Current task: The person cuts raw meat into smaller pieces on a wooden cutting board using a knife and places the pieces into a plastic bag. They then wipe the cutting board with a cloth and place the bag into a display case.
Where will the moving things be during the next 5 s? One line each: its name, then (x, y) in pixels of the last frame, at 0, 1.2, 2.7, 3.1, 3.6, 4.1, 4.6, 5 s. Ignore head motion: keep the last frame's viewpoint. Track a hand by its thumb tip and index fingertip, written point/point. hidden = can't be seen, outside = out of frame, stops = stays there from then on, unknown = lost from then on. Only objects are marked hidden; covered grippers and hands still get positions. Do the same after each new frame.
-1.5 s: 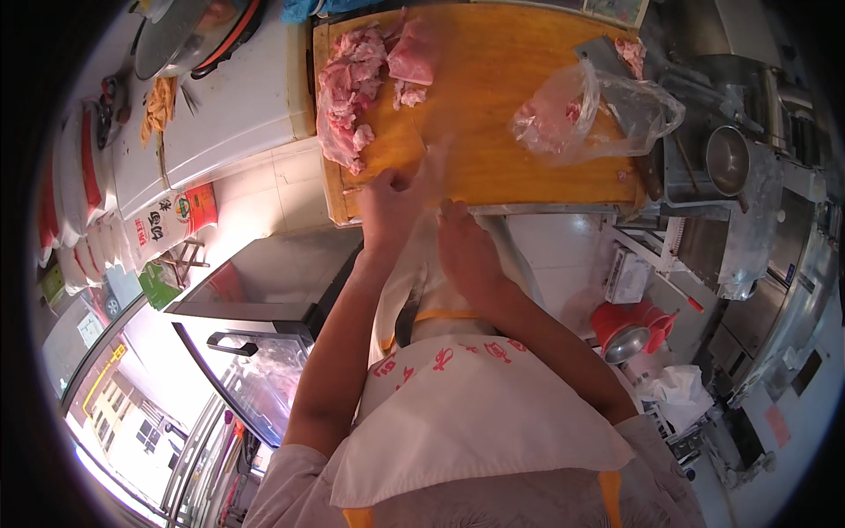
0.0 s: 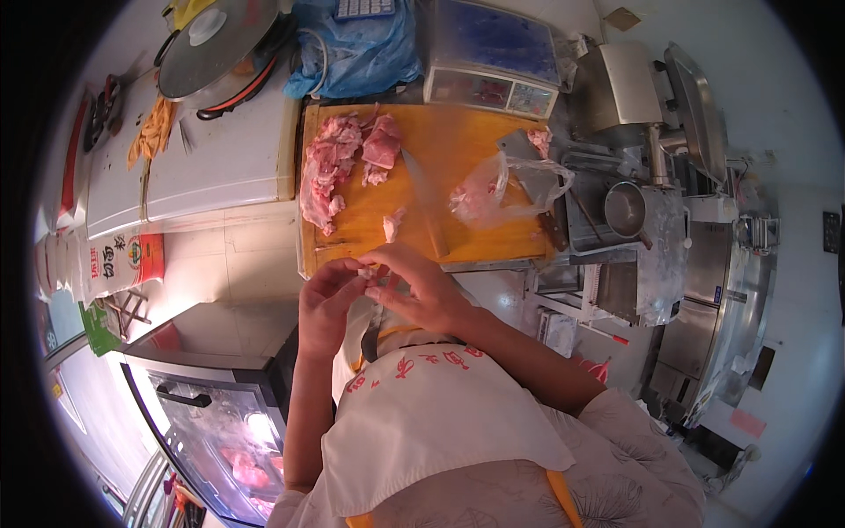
pale strip of fatty meat: (392, 226) (392, 226) (415, 250) (487, 245) (498, 184) hidden hidden hidden
left hand: (358, 282)/(359, 263) (383, 291)/(386, 288) (397, 261)/(390, 251) (419, 261)/(419, 248) (336, 262)/(331, 250) (320, 220)/(297, 211) (335, 199)/(313, 194) (338, 196)/(321, 196)
right hand: (374, 291)/(368, 262) (565, 134)/(563, 123) (436, 257)/(440, 222) (511, 246)/(503, 224) (534, 209)/(526, 184) (392, 190)/(383, 167) (384, 187)/(377, 181) (343, 136)/(347, 118)

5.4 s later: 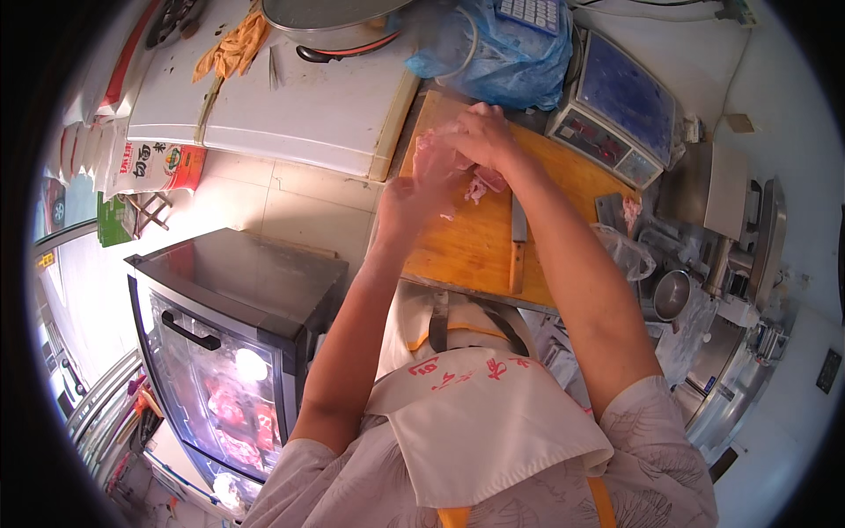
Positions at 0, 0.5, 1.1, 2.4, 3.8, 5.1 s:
clear plastic bag: (625, 252) (625, 252) (625, 252) (625, 252) (589, 263) (602, 263)
pile of raw meat trimmings: (440, 156) (444, 161) (445, 162) (532, 189) (573, 253) (583, 257)
thick chunk of raw meat: (491, 176) (491, 176) (491, 176) (491, 176) (491, 176) (639, 216)
left hand: (434, 194)/(426, 182) (436, 190)/(426, 180) (444, 183)/(421, 176) (465, 234)/(468, 217) (566, 266)/(569, 266) (566, 264)/(572, 246)
right hand: (446, 140)/(458, 122) (447, 124)/(453, 108) (450, 126)/(456, 132) (539, 210)/(532, 172) (581, 277)/(589, 255) (646, 189)/(632, 185)

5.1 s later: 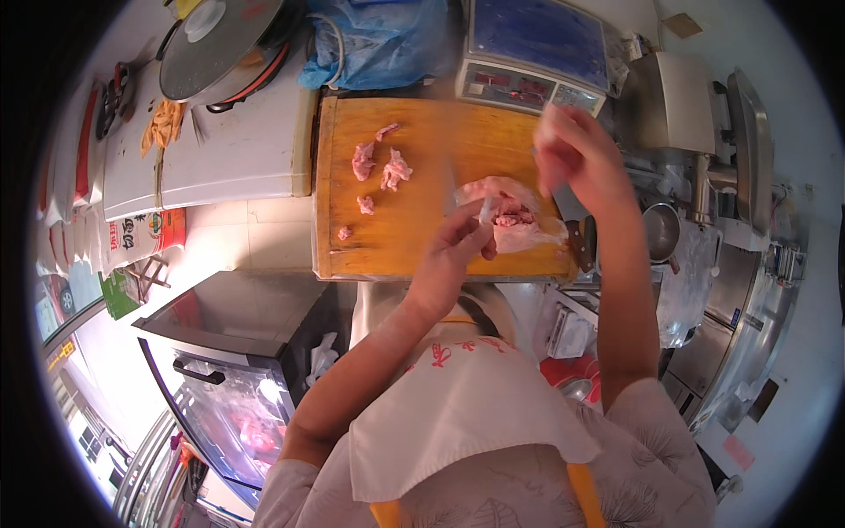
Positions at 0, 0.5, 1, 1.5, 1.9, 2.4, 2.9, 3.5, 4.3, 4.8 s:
clear plastic bag: (508, 218) (503, 213) (455, 230) (458, 208) (458, 208) (458, 208) (458, 208) (458, 208) (507, 213) (501, 213)
thick chunk of raw meat: (554, 152) (498, 199) (498, 199) (498, 199) (498, 199) (498, 199) (498, 199) (498, 199) (498, 199) hidden
ragged fatty meat scrap: (395, 170) (395, 170) (398, 169) (403, 163) (400, 165) (395, 164) (389, 164) (409, 183) (582, 225) hidden
reddish meat scrap: (363, 161) (363, 161) (363, 161) (363, 161) (363, 161) (366, 160) hidden hidden (585, 210) hidden
left hand: (490, 228)/(498, 206) (512, 249)/(516, 225) (476, 264)/(476, 242) (359, 244)/(345, 231) (382, 214)/(368, 204) (376, 217)/(369, 208) (374, 220)/(367, 216) (387, 224)/(377, 219) (488, 219)/(472, 204) (474, 223)/(477, 229)
right hand: (559, 118)/(548, 120) (518, 230)/(523, 208) (400, 178)/(379, 123) (407, 167)/(404, 154) (399, 168)/(403, 158) (372, 161)/(376, 147) (388, 172)/(397, 163) (418, 177)/(408, 172) (599, 215)/(581, 198) (503, 210)/(505, 194)

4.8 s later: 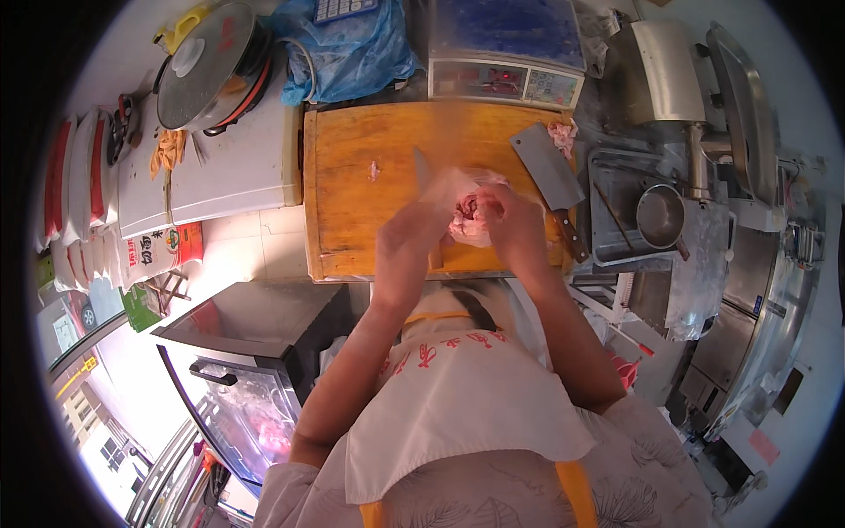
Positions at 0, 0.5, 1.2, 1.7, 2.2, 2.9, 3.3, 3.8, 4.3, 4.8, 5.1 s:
clear plastic bag: (469, 205) (481, 209) (505, 230) (506, 208) (505, 204) (492, 204) (485, 204) (504, 211) (494, 225) stops
left hand: (440, 217)/(446, 223) (440, 216)/(444, 221) (444, 198)/(454, 204) (445, 196)/(452, 199) (444, 201)/(452, 204) (442, 202)/(447, 205) (444, 205)/(451, 207) (455, 220)/(460, 212) (488, 207)/(500, 198) (496, 197)/(501, 193) (488, 188)/(492, 184)
right hand: (481, 204)/(483, 187) (527, 214)/(533, 212) (585, 203)/(575, 207) (553, 238)/(557, 239) (543, 247)/(543, 248) (520, 228)/(516, 216) (515, 217)/(523, 207) (565, 225)/(559, 217) (520, 202)/(514, 188) (501, 205)/(489, 196) (510, 188)/(498, 189)

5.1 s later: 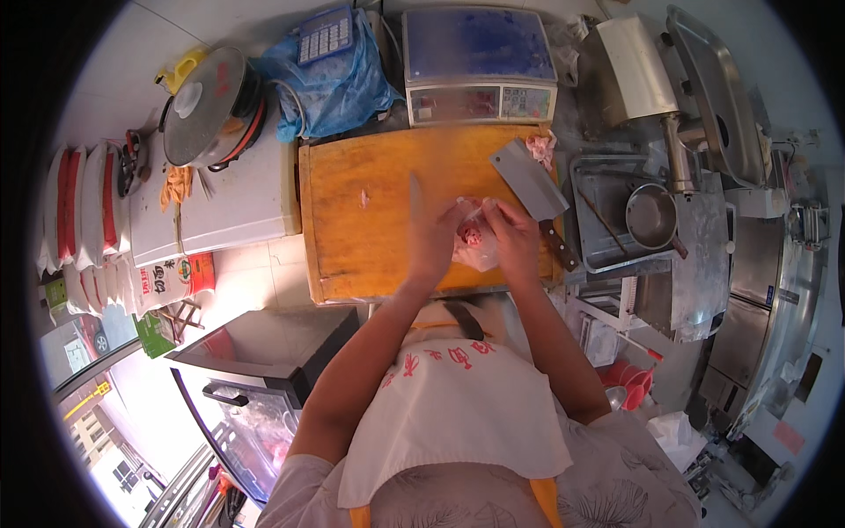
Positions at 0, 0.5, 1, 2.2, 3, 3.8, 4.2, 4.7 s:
clear plastic bag: (475, 239) (474, 243) (474, 238) (468, 237) (489, 215) (233, 373) (232, 399) (267, 400)
sliding glass display case lid: (251, 429) (251, 429) (251, 429) (251, 429) (251, 429) (251, 429) (253, 468) (249, 483)
left hand: (468, 206)/(472, 203) (466, 216)/(463, 211) (462, 209)/(458, 205) (452, 223)/(455, 217) (430, 290)/(430, 284) (245, 379)/(248, 390) (251, 378)/(251, 385) (267, 416)/(268, 422)
right hand: (489, 204)/(479, 206) (476, 231)/(480, 226) (486, 226)/(488, 216) (485, 250)/(487, 226) (522, 199)/(529, 197) (233, 342)/(238, 343) (233, 376)/(237, 376) (272, 388)/(275, 386)

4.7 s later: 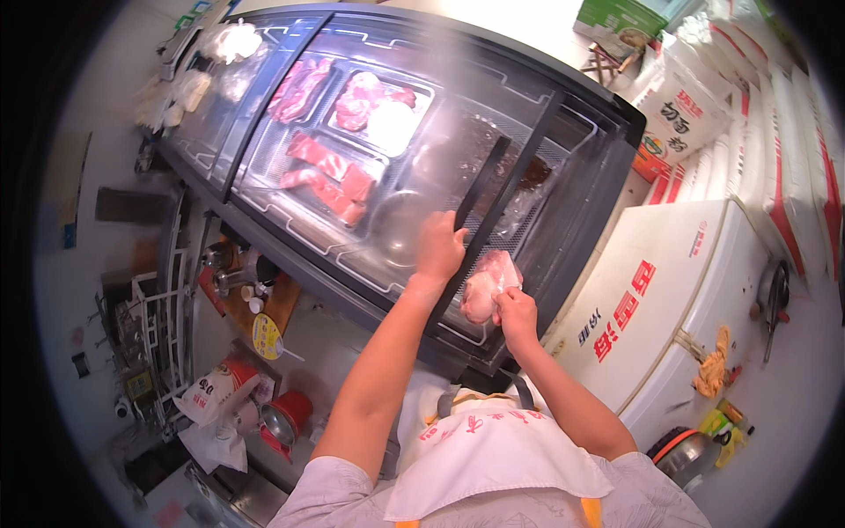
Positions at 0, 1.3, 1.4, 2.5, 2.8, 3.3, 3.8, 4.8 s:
wooden-handled pointed knife: (520, 507) (520, 507) (520, 507) (520, 507) (516, 503) (531, 504) (530, 501) outside
clear plastic bag: (490, 286) (468, 278) (468, 278) hidden hidden hidden hidden hidden
sliding glass display case lid: (383, 165) (409, 168) (439, 184) stops
left hand: (465, 233)/(456, 225) (525, 265)/(515, 255) (528, 266)/(517, 256) (535, 404)/(523, 403) (498, 399)/(494, 395) (500, 433)/(498, 428) (498, 433)/(497, 428) (529, 521)/(530, 514)
right hand: (497, 295)/(497, 307) (551, 336)/(562, 341) (552, 343)/(561, 348) (511, 475)/(503, 460) (505, 485)/(502, 494) (514, 504)/(515, 504) (515, 504)/(518, 503) outside/(492, 523)

